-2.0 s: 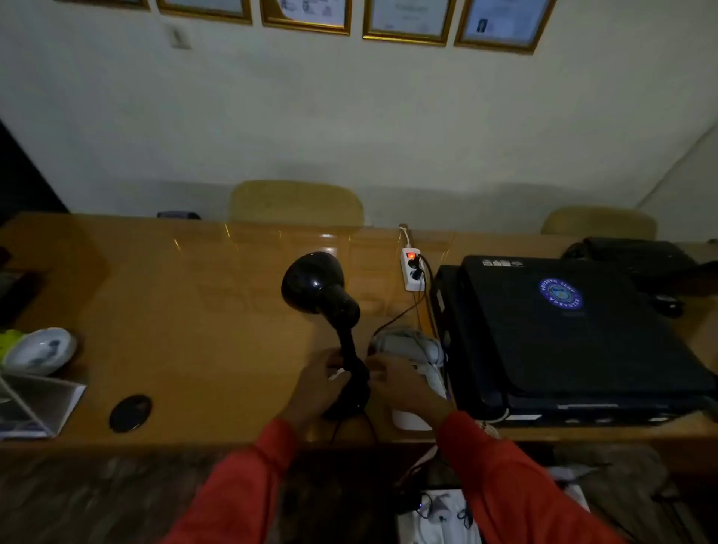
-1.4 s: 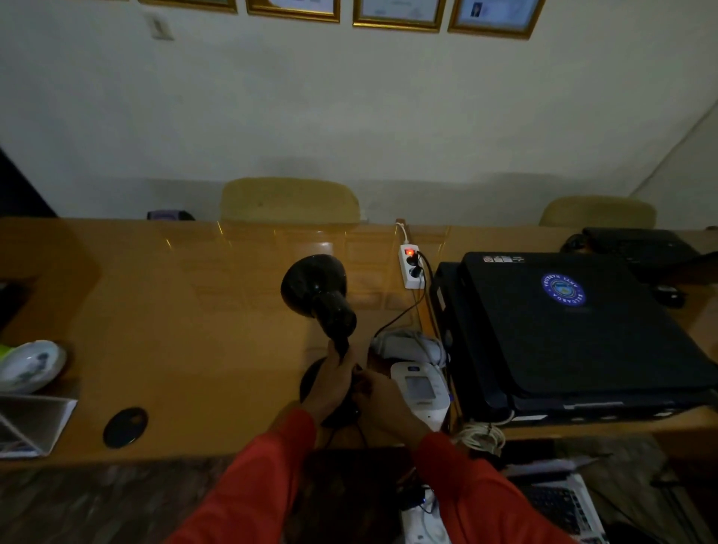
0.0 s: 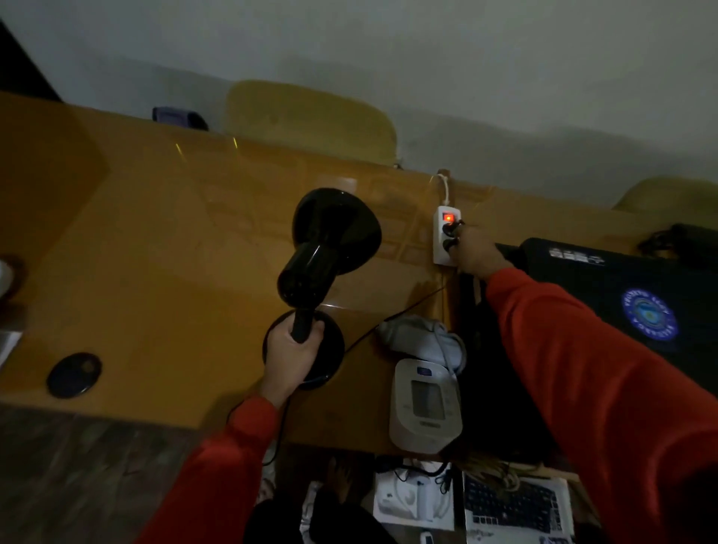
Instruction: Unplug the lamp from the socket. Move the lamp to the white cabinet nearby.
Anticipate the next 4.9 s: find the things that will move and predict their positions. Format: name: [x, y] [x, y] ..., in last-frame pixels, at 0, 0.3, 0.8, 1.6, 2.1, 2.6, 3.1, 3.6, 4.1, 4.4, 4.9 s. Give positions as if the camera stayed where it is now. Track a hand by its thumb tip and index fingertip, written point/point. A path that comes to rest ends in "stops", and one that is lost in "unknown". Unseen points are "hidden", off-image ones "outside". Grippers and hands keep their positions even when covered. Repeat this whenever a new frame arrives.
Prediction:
black desk lamp: [306, 282] [303, 285] [297, 286] [294, 291] [295, 292] [298, 286] [305, 281] [296, 285] [64, 312] outside hidden
black two-pin lamp plug: [451, 246] [450, 245] hidden hidden [445, 238] [449, 223] [424, 287] [418, 282] [302, 284] outside outside
left hand: [320, 323]/[312, 340] [319, 329]/[317, 343] [318, 337]/[318, 348] [320, 337]/[324, 338] [318, 340]/[322, 344] [318, 349]/[322, 349] [323, 321]/[316, 297] [305, 314]/[306, 275] [61, 362]/[136, 326] outside unknown
right hand: [453, 243]/[455, 231] [451, 241]/[452, 236] [448, 239]/[451, 234] [456, 249]/[452, 240] [451, 238]/[449, 231] [452, 237]/[451, 226] [430, 299]/[427, 286] [428, 297]/[420, 278] [308, 306]/[299, 274] [28, 371]/outside outside

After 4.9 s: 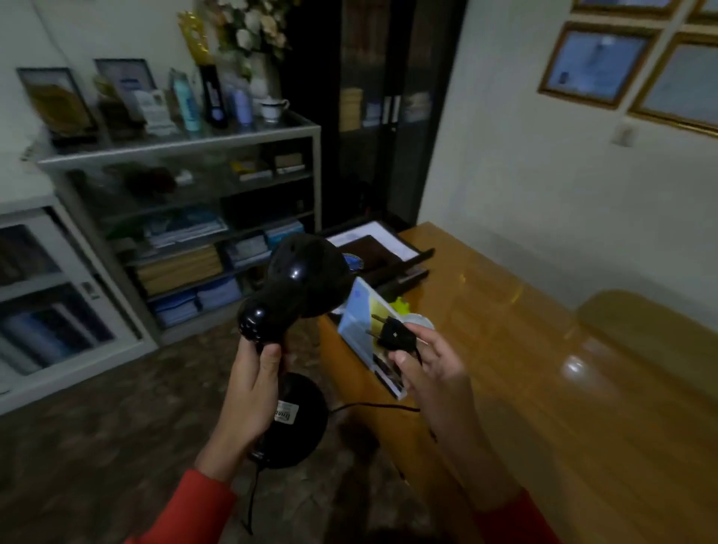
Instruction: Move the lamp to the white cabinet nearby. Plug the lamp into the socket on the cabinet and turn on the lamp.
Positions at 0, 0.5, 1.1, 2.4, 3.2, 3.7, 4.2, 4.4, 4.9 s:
black desk lamp: [269, 319] [87, 200] outside outside outside outside outside stops
black two-pin lamp plug: [397, 337] [216, 207] [38, 149] outside outside outside outside outside [11, 141]
left hand: [277, 338]/[273, 305] [108, 227]/[110, 223] outside outside outside outside outside outside outside
right hand: [394, 355]/[400, 330] [227, 229]/[222, 207] [57, 168]/[47, 149] outside outside outside outside outside/[2, 140] [20, 146]/[26, 144]

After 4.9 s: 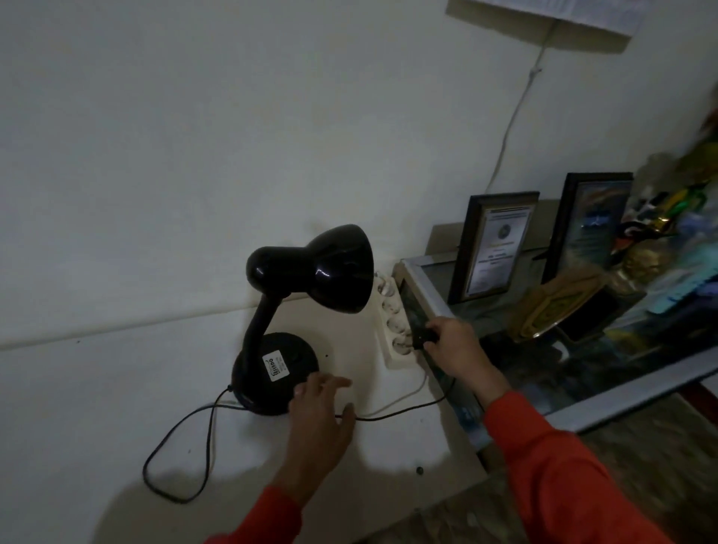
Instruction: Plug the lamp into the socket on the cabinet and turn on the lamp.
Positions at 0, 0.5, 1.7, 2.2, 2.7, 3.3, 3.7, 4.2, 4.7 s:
black desk lamp: [278, 277] [278, 277] [278, 277] [277, 276] [271, 279] [269, 280] [265, 276] [264, 269] [272, 277]
black two-pin lamp plug: [423, 337] [406, 342] stops
left hand: [350, 408]/[348, 382] [391, 357]/[385, 333] [385, 383]/[381, 379] [275, 391]/[261, 376] [245, 348]/[243, 332] [274, 380]/[245, 339] [271, 382]/[239, 339] [278, 389]/[242, 347] [284, 403]/[253, 373]
right hand: [426, 342]/[425, 328] [407, 342]/[420, 337] [405, 335]/[414, 350] [313, 390]/[310, 350] [293, 400]/[300, 358] [298, 392]/[349, 300] [282, 371]/[343, 273] [297, 353]/[350, 258] [308, 402]/[310, 373]

